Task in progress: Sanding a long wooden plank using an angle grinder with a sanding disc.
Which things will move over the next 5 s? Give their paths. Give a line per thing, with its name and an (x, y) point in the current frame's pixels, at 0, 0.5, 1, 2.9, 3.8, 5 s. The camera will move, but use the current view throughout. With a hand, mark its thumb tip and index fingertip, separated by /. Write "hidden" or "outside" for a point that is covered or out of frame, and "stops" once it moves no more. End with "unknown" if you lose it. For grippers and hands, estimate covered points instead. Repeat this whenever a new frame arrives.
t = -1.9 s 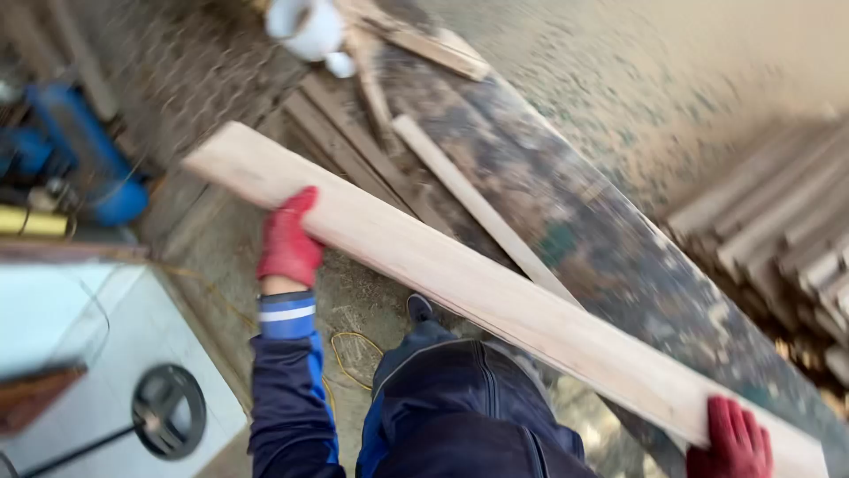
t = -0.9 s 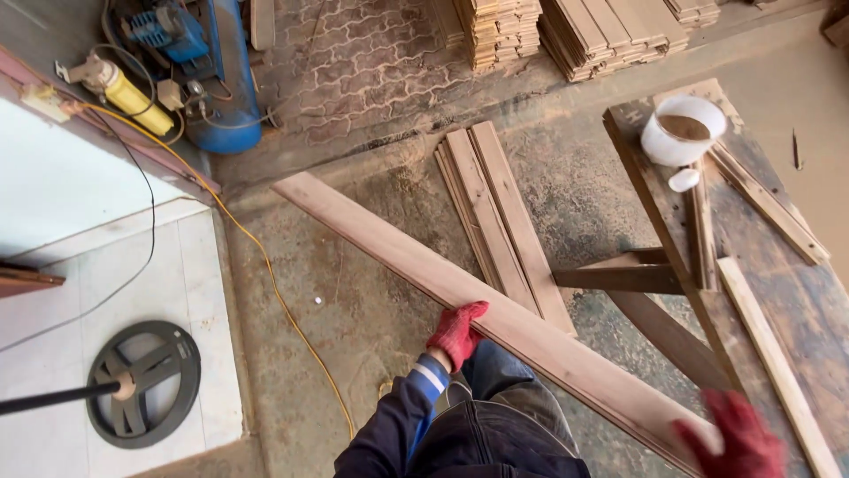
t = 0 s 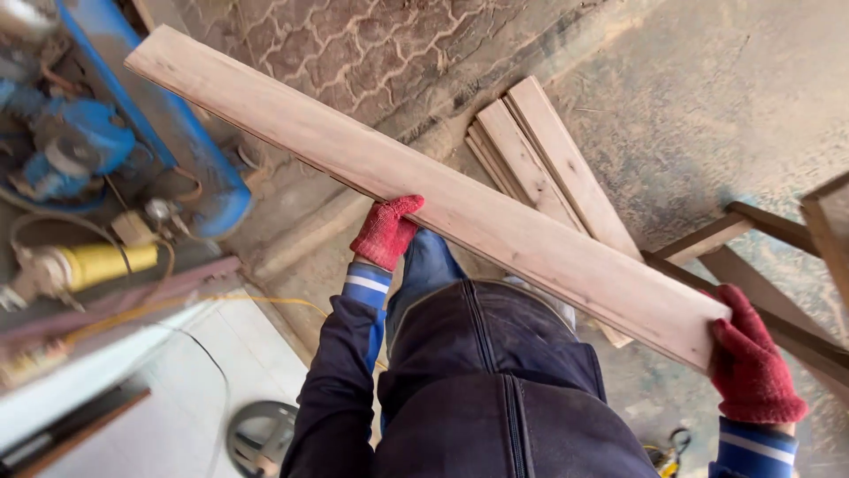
long pale wooden plank: (431, 194) outside outside outside hidden hidden
left hand: (412, 203)/(413, 197) outside outside outside (562, 317)/(562, 311) unknown
right hand: (723, 329)/(723, 291) (583, 178)/(579, 183) outside (219, 92)/(218, 96) (355, 291)/(358, 288) outside

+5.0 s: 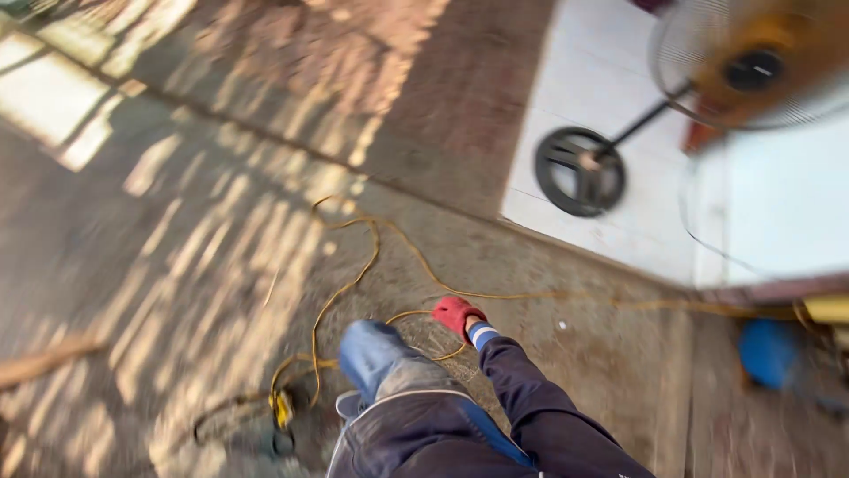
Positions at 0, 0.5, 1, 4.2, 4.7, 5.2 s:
right hand: (435, 309)/(435, 312) (426, 308)/(426, 302) (79, 160)/(85, 158) unknown

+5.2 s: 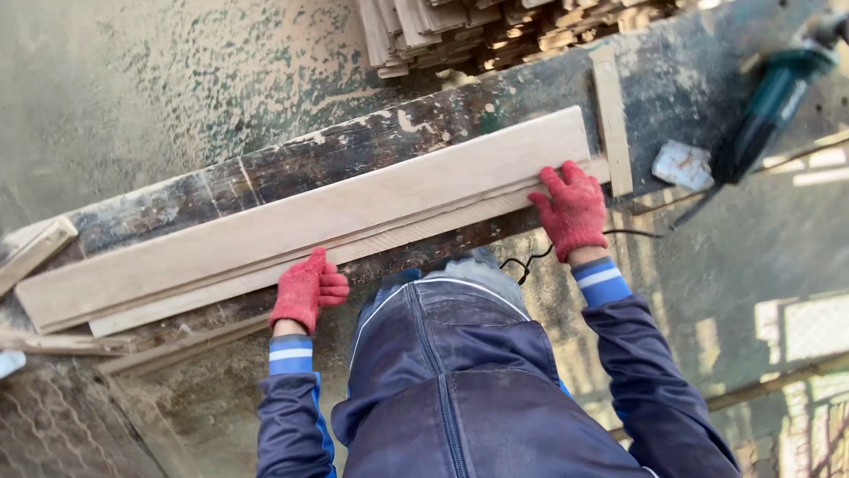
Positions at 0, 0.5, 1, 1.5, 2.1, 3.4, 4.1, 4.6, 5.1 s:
long pale grooved wooden plank: (312, 219) (344, 195) (339, 227) (315, 214) (329, 220) (312, 193) stops
teal angle grinder with sanding disc: (775, 101) (775, 101) (775, 101) (775, 101) (766, 100) (337, 297) (329, 253) (324, 240) (297, 287)
left hand: (314, 247)/(326, 266) (130, 342)/(106, 353) (47, 322)/(52, 330) (78, 242)/(50, 238) (470, 152)/(453, 127) (397, 371)/(391, 317) (382, 295)/(371, 281) (351, 316)/(337, 291) (304, 387)/(288, 341)
right hand: (528, 197)/(542, 174) (507, 187)/(517, 137) (402, 182)/(427, 130) (516, 133)/(556, 106) (719, 117)/(797, 105) (563, 216)/(585, 195) (577, 122)/(602, 104) (268, 308)/(250, 259) (216, 353)/(198, 343)

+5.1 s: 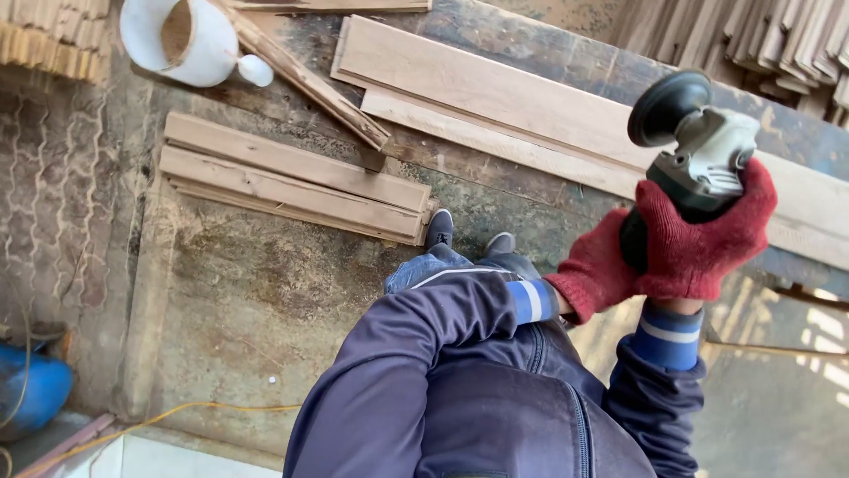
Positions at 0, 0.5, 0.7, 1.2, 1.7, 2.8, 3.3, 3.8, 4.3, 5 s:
teal angle grinder with sanding disc: (690, 186) (649, 249) (626, 250) (573, 170) (607, 158) (463, 89) (362, 37) (445, 62) (555, 104) (677, 155)
left hand: (664, 276)/(646, 228) (657, 305)/(634, 253) (643, 310)/(615, 259) (607, 205)/(579, 180) (623, 215)/(600, 189) (514, 134)/(492, 122) (420, 85)/(407, 76) (493, 107)/(493, 101) (589, 147)/(559, 137) (699, 209)/(665, 189)
right hand: (646, 188)/(743, 157) (603, 318)/(630, 269) (563, 325)/(603, 272) (536, 246)/(557, 231) (552, 231)/(572, 225) (456, 185)/(481, 169) (391, 143)/(414, 129) (450, 164)/(473, 152) (527, 191)/(550, 184) (621, 225)/(636, 225)

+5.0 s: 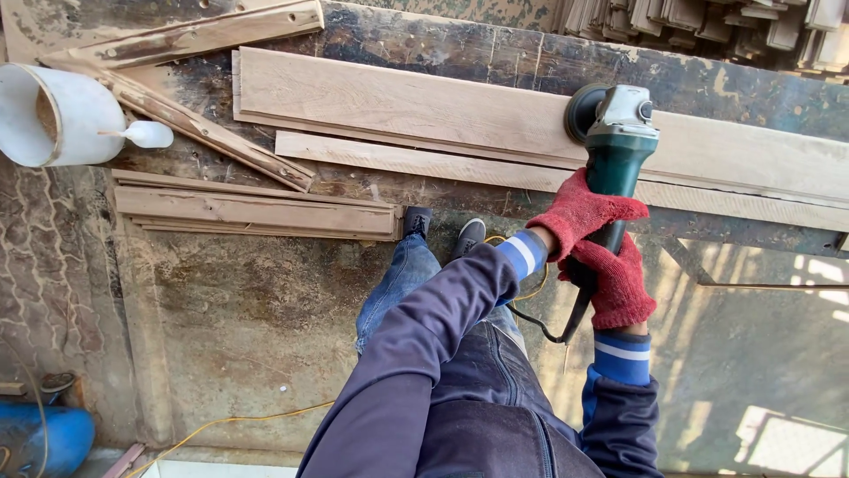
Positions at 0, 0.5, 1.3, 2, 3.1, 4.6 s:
teal angle grinder with sanding disc: (613, 169) (470, 131) (312, 117) (506, 174) (274, 138) (374, 143)
left hand: (648, 212)/(617, 184) (512, 158)/(490, 141) (359, 134)/(350, 130) (540, 208)/(518, 182) (316, 161)/(310, 149) (409, 174)/(401, 154)
right hand: (568, 241)/(587, 234) (460, 223)/(482, 203) (329, 207)/(356, 180) (481, 254)/(503, 239) (280, 229)/(312, 205) (353, 229)/(383, 211)

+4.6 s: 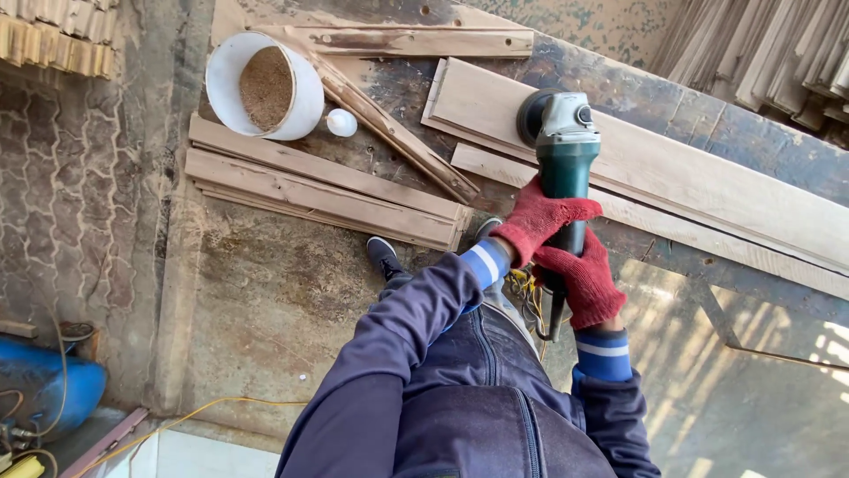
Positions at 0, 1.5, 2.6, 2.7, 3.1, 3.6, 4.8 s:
teal angle grinder with sanding disc: (565, 173) (462, 135) (565, 156) (594, 173) (549, 157) (493, 140) (475, 122)
left hand: (602, 209)/(575, 186) (510, 161)/(484, 155) (605, 194)/(579, 167) (632, 214)/(605, 184) (585, 195)/(563, 170) (535, 170)/(513, 158) (517, 157)/(503, 152)
right hand: (532, 250)/(554, 237) (456, 223)/(479, 204) (528, 237)/(550, 224) (549, 246)/(570, 239) (514, 239)/(538, 225) (477, 228)/(500, 210) (458, 210)/(482, 193)

